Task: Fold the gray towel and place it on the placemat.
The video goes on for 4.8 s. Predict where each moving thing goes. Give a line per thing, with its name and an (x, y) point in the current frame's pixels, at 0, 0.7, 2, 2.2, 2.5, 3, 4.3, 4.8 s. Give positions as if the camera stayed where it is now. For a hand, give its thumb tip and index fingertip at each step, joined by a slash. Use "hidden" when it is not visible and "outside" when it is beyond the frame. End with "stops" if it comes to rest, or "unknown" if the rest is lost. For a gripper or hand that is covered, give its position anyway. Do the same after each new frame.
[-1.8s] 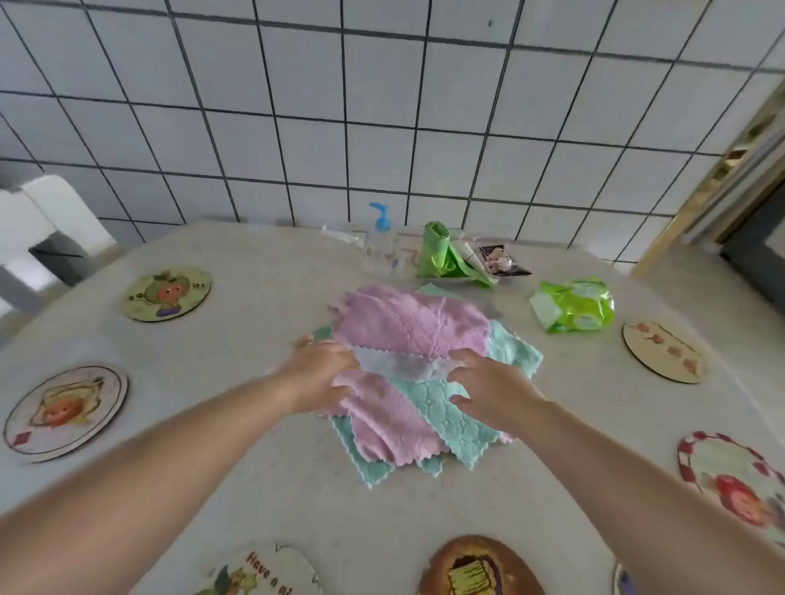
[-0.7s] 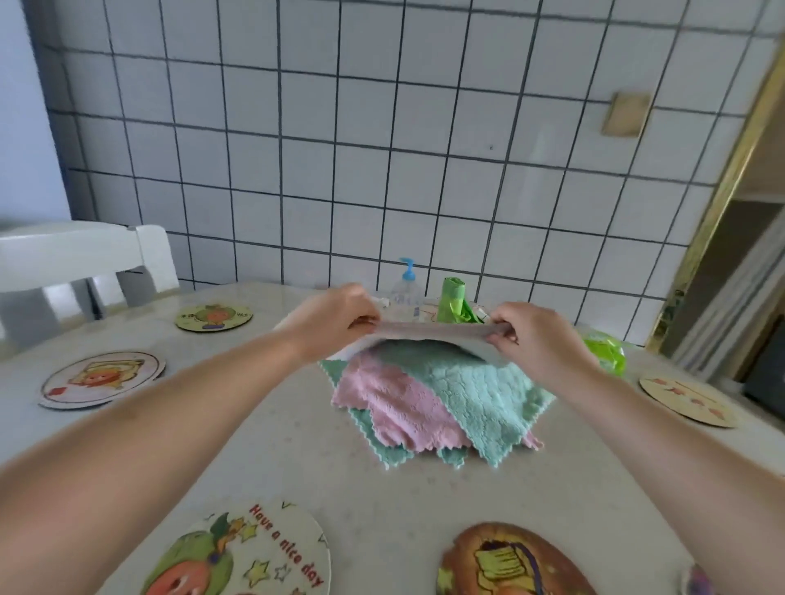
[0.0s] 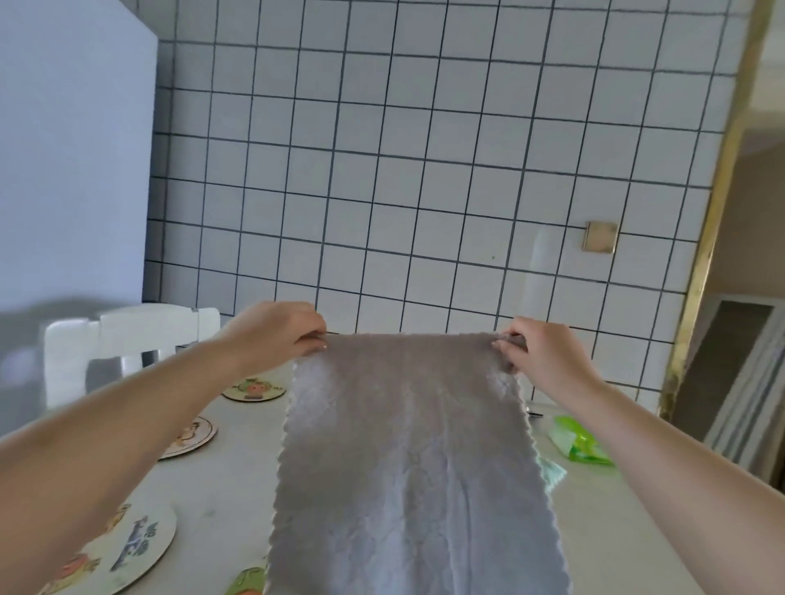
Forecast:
gray towel with pink backing: (415, 466) (357, 448) outside outside outside outside outside outside
left hand: (326, 338)/(322, 338) (245, 393)/(251, 400) (250, 535)/(233, 543) (254, 534)/(237, 539) (252, 532)/(236, 541) (255, 532)/(248, 506) outside outside
right hand: (497, 342)/(509, 352) (468, 408)/(462, 424) (431, 552)/(441, 558) (432, 547)/(439, 553) (433, 540)/(439, 549) (436, 541)/(442, 520) (361, 554)/(354, 539) (331, 549)/(335, 544)

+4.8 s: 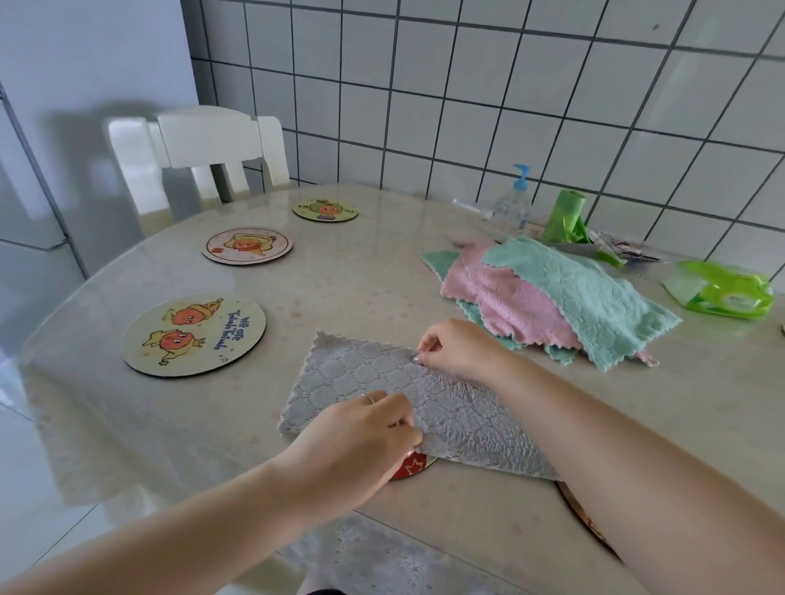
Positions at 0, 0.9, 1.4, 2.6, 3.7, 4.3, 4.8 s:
gray towel with pink backing: (417, 402) (416, 408) (403, 433) (414, 397) (409, 387) (402, 385) (404, 384)
left hand: (401, 454)/(406, 454) (368, 378)/(369, 325) (348, 401)/(358, 342) (373, 410)/(355, 422) (402, 352)/(411, 325) (382, 376)/(362, 327) (366, 383)/(376, 351)
right hand: (414, 357)/(417, 354) (457, 353)/(428, 313) (463, 394)/(454, 339) (469, 414)/(456, 421) (418, 361)/(422, 318) (427, 384)/(451, 348) (445, 397)/(443, 367)

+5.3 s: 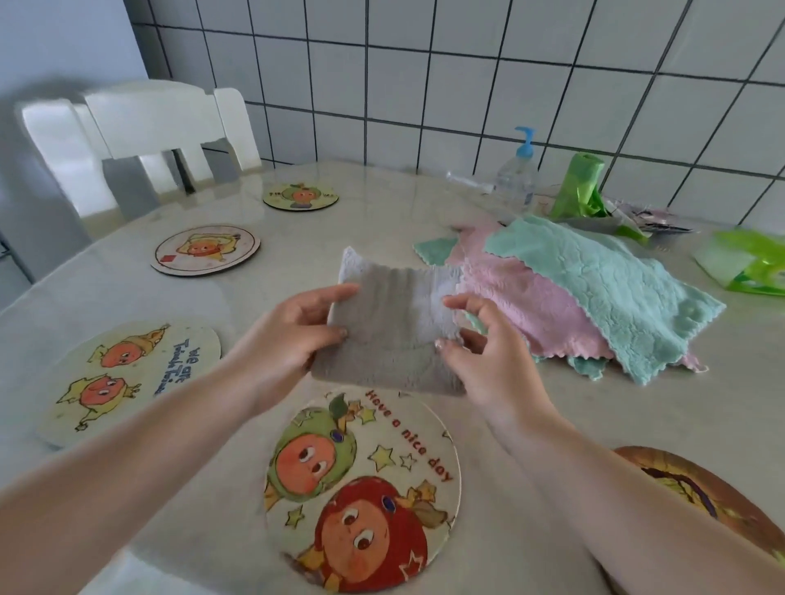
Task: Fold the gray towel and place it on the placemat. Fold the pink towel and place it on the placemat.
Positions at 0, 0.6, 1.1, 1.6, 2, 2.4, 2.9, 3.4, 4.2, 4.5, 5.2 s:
gray towel with pink backing: (392, 325) (322, 199) (299, 177) (303, 187) (305, 182) (306, 185) (299, 187) stops
pink towel with green backing: (610, 291) (610, 291) (610, 291) (610, 291) (610, 291) (610, 291) (610, 291) (610, 291) (586, 294) (588, 276) (580, 190)
purple towel with gray backing: hidden (515, 226) (515, 226) (515, 226) (515, 226) (515, 226) (515, 226) (515, 226) (515, 226) (515, 226) (528, 273)
left hand: (343, 330)/(359, 287) (287, 202)/(303, 173) (266, 178)/(284, 164) (273, 184)/(288, 173) (298, 179)/(302, 180) (303, 190)/(298, 181) (321, 179)/(326, 167) (489, 229)/(504, 217) (522, 326)/(533, 298) (555, 263)/(555, 242) outside
right hand: (437, 337)/(435, 300) (358, 220)/(352, 197) (317, 197)/(319, 179) (319, 203)/(325, 189) (302, 193)/(316, 182) (306, 193)/(326, 181) (347, 170)/(350, 155) (551, 260)/(541, 242) (591, 326)/(586, 278) (627, 277)/(619, 232) outside

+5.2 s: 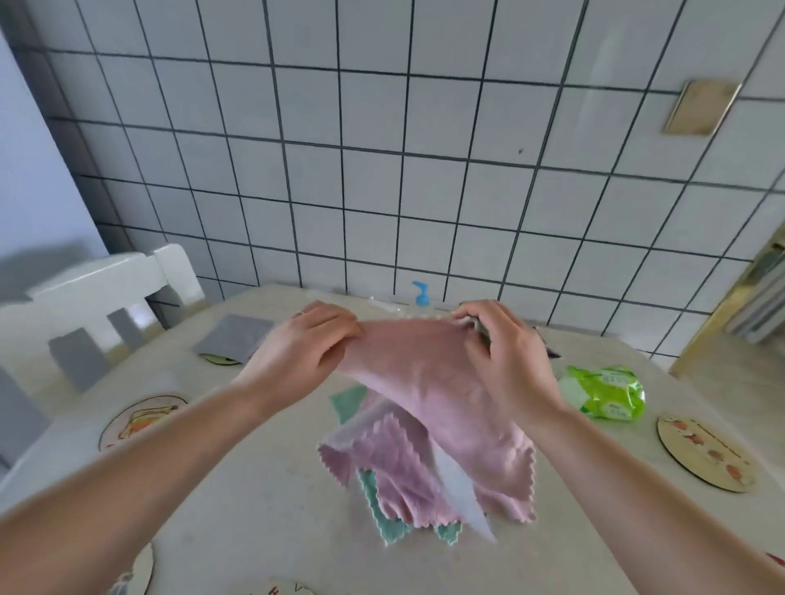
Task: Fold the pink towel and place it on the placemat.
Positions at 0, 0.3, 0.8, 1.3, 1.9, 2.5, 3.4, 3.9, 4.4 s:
pink towel with green backing: (435, 386) (372, 370) (278, 298) (224, 449) (224, 545) (231, 550) (227, 538) (230, 544) (224, 540)
purple towel with gray backing: (399, 460) (389, 501) (392, 468) stops
left hand: (342, 336)/(358, 335) (270, 298)/(312, 284) (145, 231)/(149, 220) (65, 419)/(68, 420) (96, 504)/(103, 504) (139, 470)/(140, 472) (174, 512)/(196, 491) (172, 522)/(181, 479) (150, 550)/(166, 538)
right hand: (474, 334)/(455, 316) (417, 286)/(406, 281) (321, 243)/(312, 240) (252, 418)/(267, 442) (261, 500)/(261, 511) (281, 477)/(280, 485) (217, 509)/(223, 478) (213, 550)/(246, 502) (232, 499)/(241, 478)

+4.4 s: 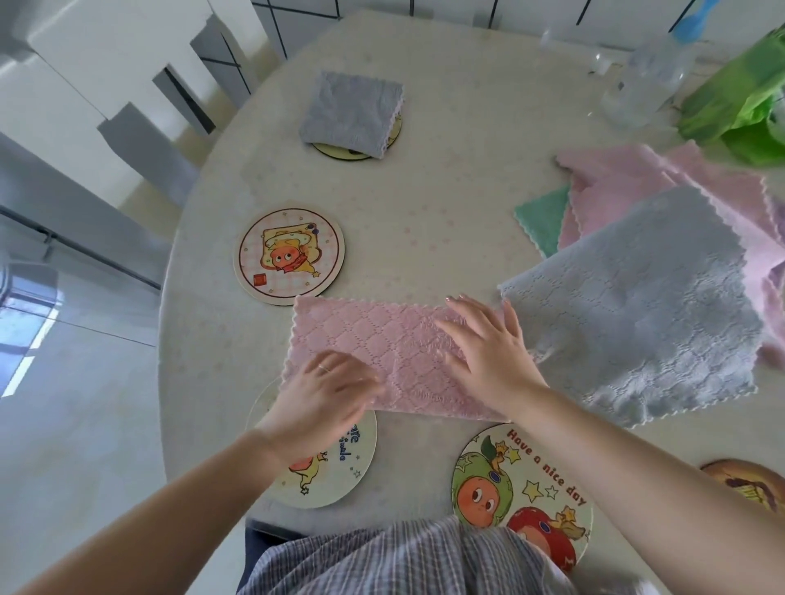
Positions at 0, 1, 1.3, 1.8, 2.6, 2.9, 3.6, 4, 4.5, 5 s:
pink towel with green backing: (399, 358) (406, 355) (427, 381) (429, 375) (429, 420) (429, 394) (430, 329) stops
left hand: (370, 397)/(382, 385) (373, 395)/(381, 390) (359, 367)/(376, 362) (398, 365)/(387, 313) (365, 424)/(395, 416) (375, 414)/(390, 411) (385, 330)/(375, 330) (388, 333)/(394, 297) (397, 336)/(403, 298) (417, 346)/(399, 292)
right hand: (442, 346)/(437, 318) (431, 301)/(438, 304) (459, 339)/(442, 310) (469, 358)/(465, 311) (491, 444)/(456, 436) (477, 421)/(462, 411) (467, 327)/(481, 327) (471, 346)/(469, 302) (464, 341)/(461, 297) (444, 351)/(459, 305)

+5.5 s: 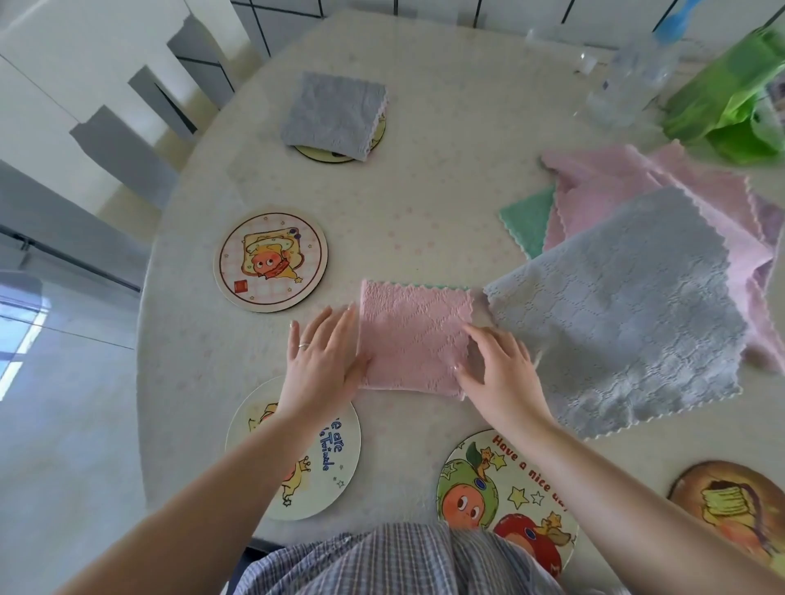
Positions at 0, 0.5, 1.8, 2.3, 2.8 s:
pink towel with green backing: (415, 337) (404, 325) (268, 250) (273, 249) (260, 254)
left hand: (366, 348)/(352, 303) (351, 329)/(372, 303) (216, 257)/(235, 228) (279, 270)/(253, 234) (389, 315)/(399, 302)
right hand: (455, 359)/(465, 316) (435, 331)/(424, 306) (304, 265)/(300, 232) (298, 285)/(297, 244) (413, 336)/(412, 305)

